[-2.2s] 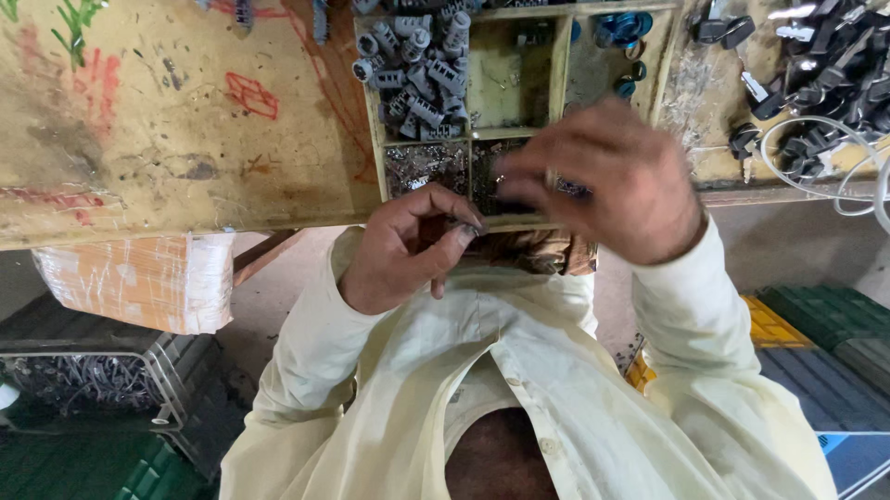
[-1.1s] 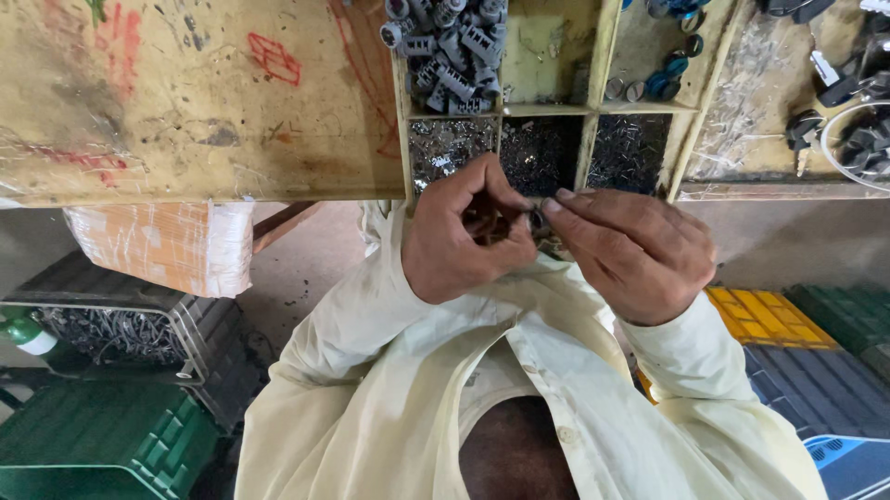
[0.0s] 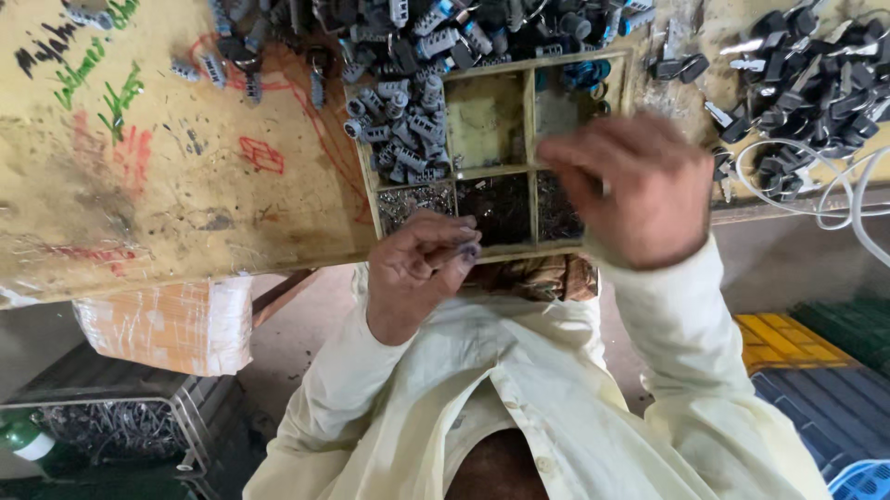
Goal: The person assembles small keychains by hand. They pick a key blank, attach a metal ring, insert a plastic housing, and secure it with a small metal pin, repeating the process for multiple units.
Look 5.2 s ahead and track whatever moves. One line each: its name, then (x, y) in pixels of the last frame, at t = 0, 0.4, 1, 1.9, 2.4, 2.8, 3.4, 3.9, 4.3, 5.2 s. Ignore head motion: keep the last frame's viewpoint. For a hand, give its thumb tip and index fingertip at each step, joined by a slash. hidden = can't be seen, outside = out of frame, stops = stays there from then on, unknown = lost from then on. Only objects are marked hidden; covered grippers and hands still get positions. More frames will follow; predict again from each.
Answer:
gray lock cylinder: (470, 251) (490, 240) (494, 261) (500, 280) (503, 276) (523, 292) (593, 226) (667, 157) stops
blue lock cap: hidden hidden (503, 263) (513, 284) hidden hidden hidden (656, 150) stops
black-headed keys on a ring: (679, 67) (679, 67) (679, 67) (682, 70) (526, 279) (526, 276) (673, 167) (648, 133) stops
left hand: (465, 262)/(467, 237) (487, 262)/(494, 226) (493, 289)/(501, 252) (512, 306)/(518, 278) (508, 291)/(520, 264) (513, 297)/(532, 291) (479, 289)/(475, 266) (424, 263)/(420, 252) (411, 287)/(400, 279) (447, 268)/(453, 246)
right hand: (542, 167)/(543, 157) (554, 171)/(565, 153) (529, 277)/(523, 258) (710, 86)/(744, 43) (548, 280)/(563, 252) (536, 292)/(546, 260) (647, 203)/(686, 181) (486, 239)/(489, 223) (494, 244)/(492, 229) (503, 248)/(490, 232)

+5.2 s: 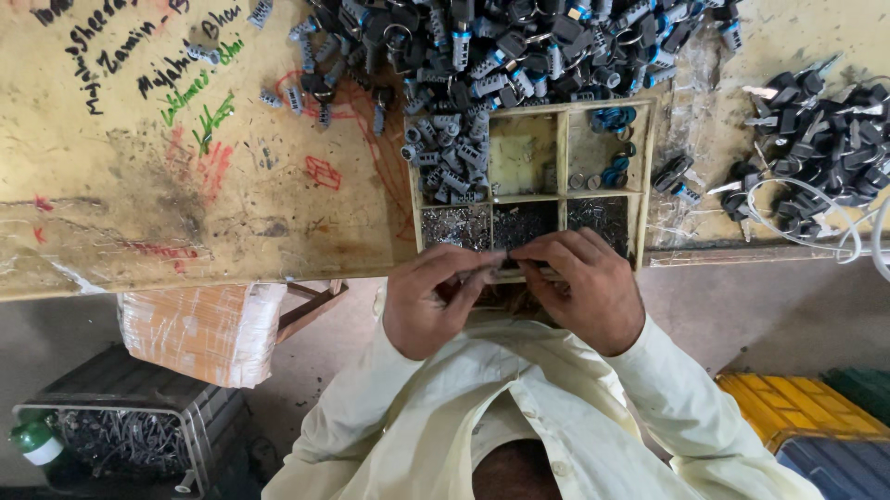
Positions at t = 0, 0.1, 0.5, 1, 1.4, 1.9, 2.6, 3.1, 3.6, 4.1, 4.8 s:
left hand: (479, 279)/(487, 258) (488, 272)/(486, 255) (510, 282)/(512, 265) (516, 283)/(523, 267) (516, 285)/(524, 275) (515, 290)/(522, 275) (532, 296)/(533, 277) (545, 293)/(546, 278) (543, 273)/(563, 273) (512, 296)/(515, 281) (433, 278)/(439, 265)
right hand: (531, 265)/(522, 248) (531, 267)/(526, 250) (548, 275)/(546, 251) (546, 290)/(546, 277) (552, 284)/(551, 279) (554, 259)/(564, 247) (588, 247)/(594, 242) (617, 246)/(622, 240) (568, 271)/(587, 266) (540, 295)/(538, 283) (469, 266)/(442, 248)

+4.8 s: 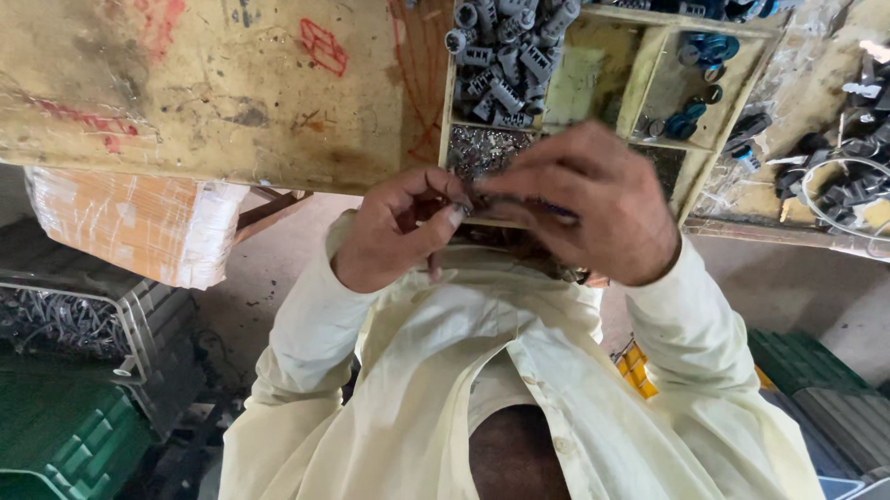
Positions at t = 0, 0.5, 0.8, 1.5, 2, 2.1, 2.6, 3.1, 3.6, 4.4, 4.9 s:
gray lock cylinder: (751, 161) (751, 161) (751, 161) (751, 161) (751, 161) (751, 161) (751, 161) (751, 161) (751, 161) (758, 164) (646, 191)
blue lock cap: (743, 151) (743, 151) (743, 151) (743, 151) (743, 151) (743, 151) (743, 151) (743, 151) (743, 151) (680, 183) (638, 204)
black-headed keys on a ring: (745, 131) (745, 131) (745, 131) (745, 131) (745, 131) (745, 131) (745, 131) (745, 131) (745, 131) (773, 182) (619, 245)
gray lock cylinder: hidden (496, 95) (510, 182) (558, 245) (576, 216) (586, 244) (554, 247) (581, 251) (572, 258) (574, 267) (546, 270)
blue lock cap: hidden hidden hidden hidden hidden hidden hidden (591, 241) (571, 263) (588, 274) (554, 277)
left hand: (457, 216)/(465, 202) (497, 213)/(493, 192) (499, 236)/(497, 216) (537, 256)/(526, 237) (564, 243)/(567, 212) (565, 258)/(578, 234) (534, 266)/(554, 236) (563, 269)/(586, 228) (562, 273)/(583, 244) (568, 288)/(592, 257) (544, 281)/(549, 263)
right hand: (507, 211)/(487, 184) (537, 119)/(523, 109) (541, 214)/(540, 186) (569, 244)/(576, 226) (578, 224)/(596, 210) (577, 242)/(604, 239) (708, 144)/(715, 124) (607, 246)/(617, 230) (584, 272)/(594, 246) (761, 185)/(815, 169) (597, 277)/(664, 255)

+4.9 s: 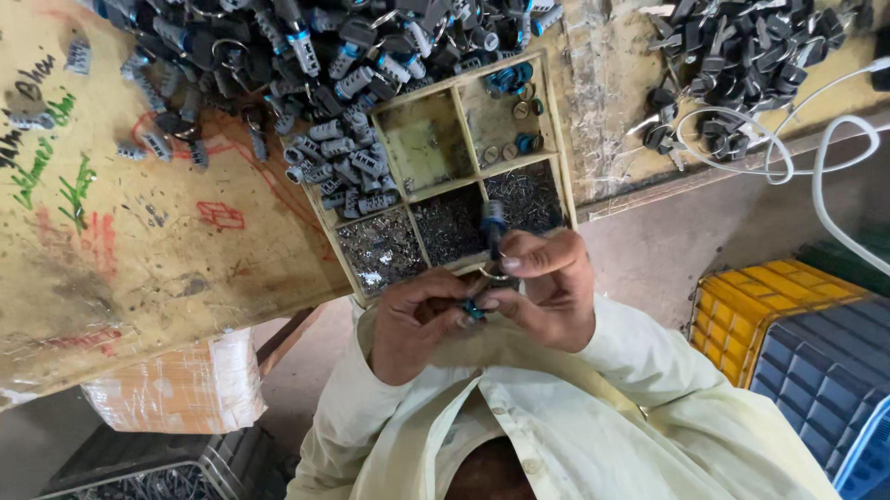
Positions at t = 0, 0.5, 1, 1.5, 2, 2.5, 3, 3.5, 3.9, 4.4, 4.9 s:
gray lock cylinder: (494, 214) (487, 238) (440, 278) (432, 297) hidden hidden hidden hidden hidden hidden hidden
blue lock cap: (494, 226) (486, 252) (442, 287) (433, 306) hidden hidden hidden hidden hidden hidden hidden
black-headed keys on a ring: (492, 269) (476, 285) (447, 311) (437, 323) hidden hidden hidden hidden hidden hidden hidden
gray lock cylinder: (464, 307) (432, 306) (420, 322) (429, 331) hidden hidden hidden hidden hidden hidden hidden
blue lock cap: (474, 310) (440, 303) (432, 325) hidden hidden hidden hidden hidden hidden hidden hidden
left hand: (464, 318)/(467, 297) (437, 317)/(443, 292) (425, 332)/(426, 311) (429, 338)/(427, 326) (387, 327)/(367, 293) (385, 284)/(371, 266) (392, 289)/(377, 275) (380, 288)/(379, 272) (429, 282)/(424, 267) (450, 281)/(455, 263) (449, 292)/(451, 270)
right hand: (491, 303)/(523, 267) (484, 304)/(500, 290) (473, 325)/(469, 316) (464, 336)/(462, 324) (452, 222)/(465, 147) (444, 258)/(443, 239) (440, 262)/(437, 245) (451, 267)/(447, 250) (481, 255)/(478, 246) (487, 268)/(486, 263) (480, 277)/(486, 265)

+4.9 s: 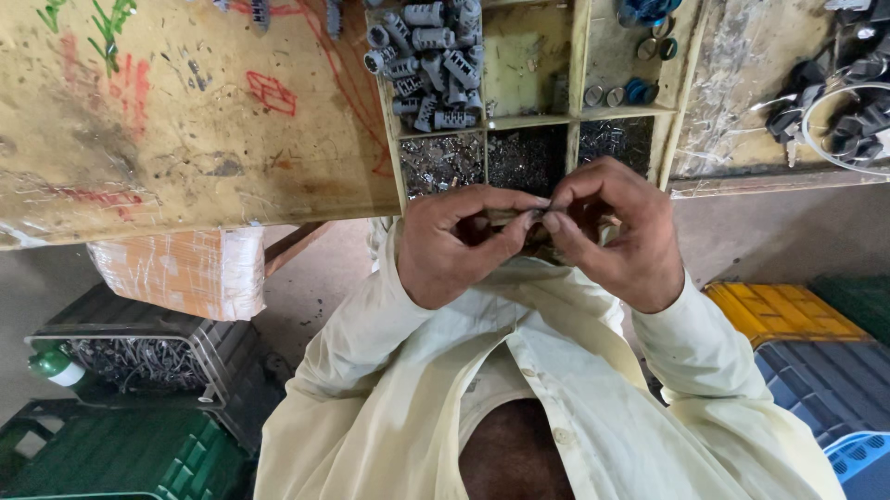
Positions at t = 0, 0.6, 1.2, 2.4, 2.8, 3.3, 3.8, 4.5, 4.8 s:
gray lock cylinder: hidden hidden hidden hidden hidden (532, 191) (527, 212) (525, 220) (545, 216)
left hand: (522, 231)/(530, 207) (517, 227)/(523, 207) (564, 221)/(583, 217) (492, 224)/(489, 207) (494, 224)/(486, 207) (489, 226)/(481, 214) (518, 232)/(495, 211) (507, 232)/(524, 203) (527, 239)/(541, 202)
right hand: (557, 224)/(568, 212) (608, 176)/(619, 170) (591, 231)/(610, 225) (557, 95)/(566, 61) (574, 88)/(580, 70) (540, 189)/(546, 168) (547, 207)/(549, 198) (531, 246)/(539, 222) (662, 75)/(666, 64)

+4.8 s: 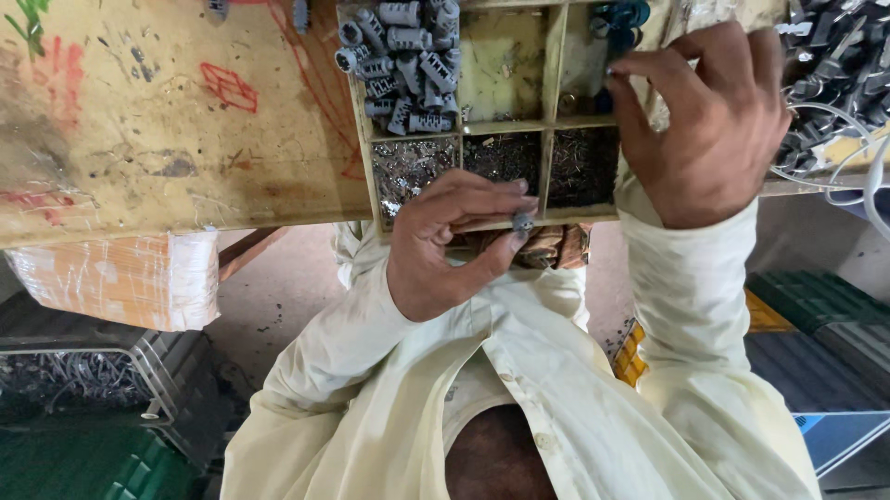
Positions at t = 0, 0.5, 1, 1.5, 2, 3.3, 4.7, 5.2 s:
gray lock cylinder: (523, 222) (527, 224) (526, 237) (526, 249) (522, 233) hidden hidden hidden
blue lock cap: hidden (537, 213) (537, 269) (541, 253) (539, 236) hidden hidden hidden
black-headed keys on a ring: hidden hidden hidden (764, 114) (620, 238) hidden hidden hidden
left hand: (505, 245)/(518, 208) (509, 247)/(523, 202) (526, 288)/(537, 256) (528, 267)/(540, 233) (521, 254)/(536, 223) (434, 201)/(424, 189) (485, 209)/(485, 194) (461, 203)/(459, 183)
right hand: (630, 84)/(635, 74) (562, 223)/(568, 204) (545, 268)/(539, 237) (762, 120)/(795, 112) (628, 239)/(662, 220) (503, 195)/(504, 180) (539, 202)/(538, 183) (491, 185)/(500, 172)

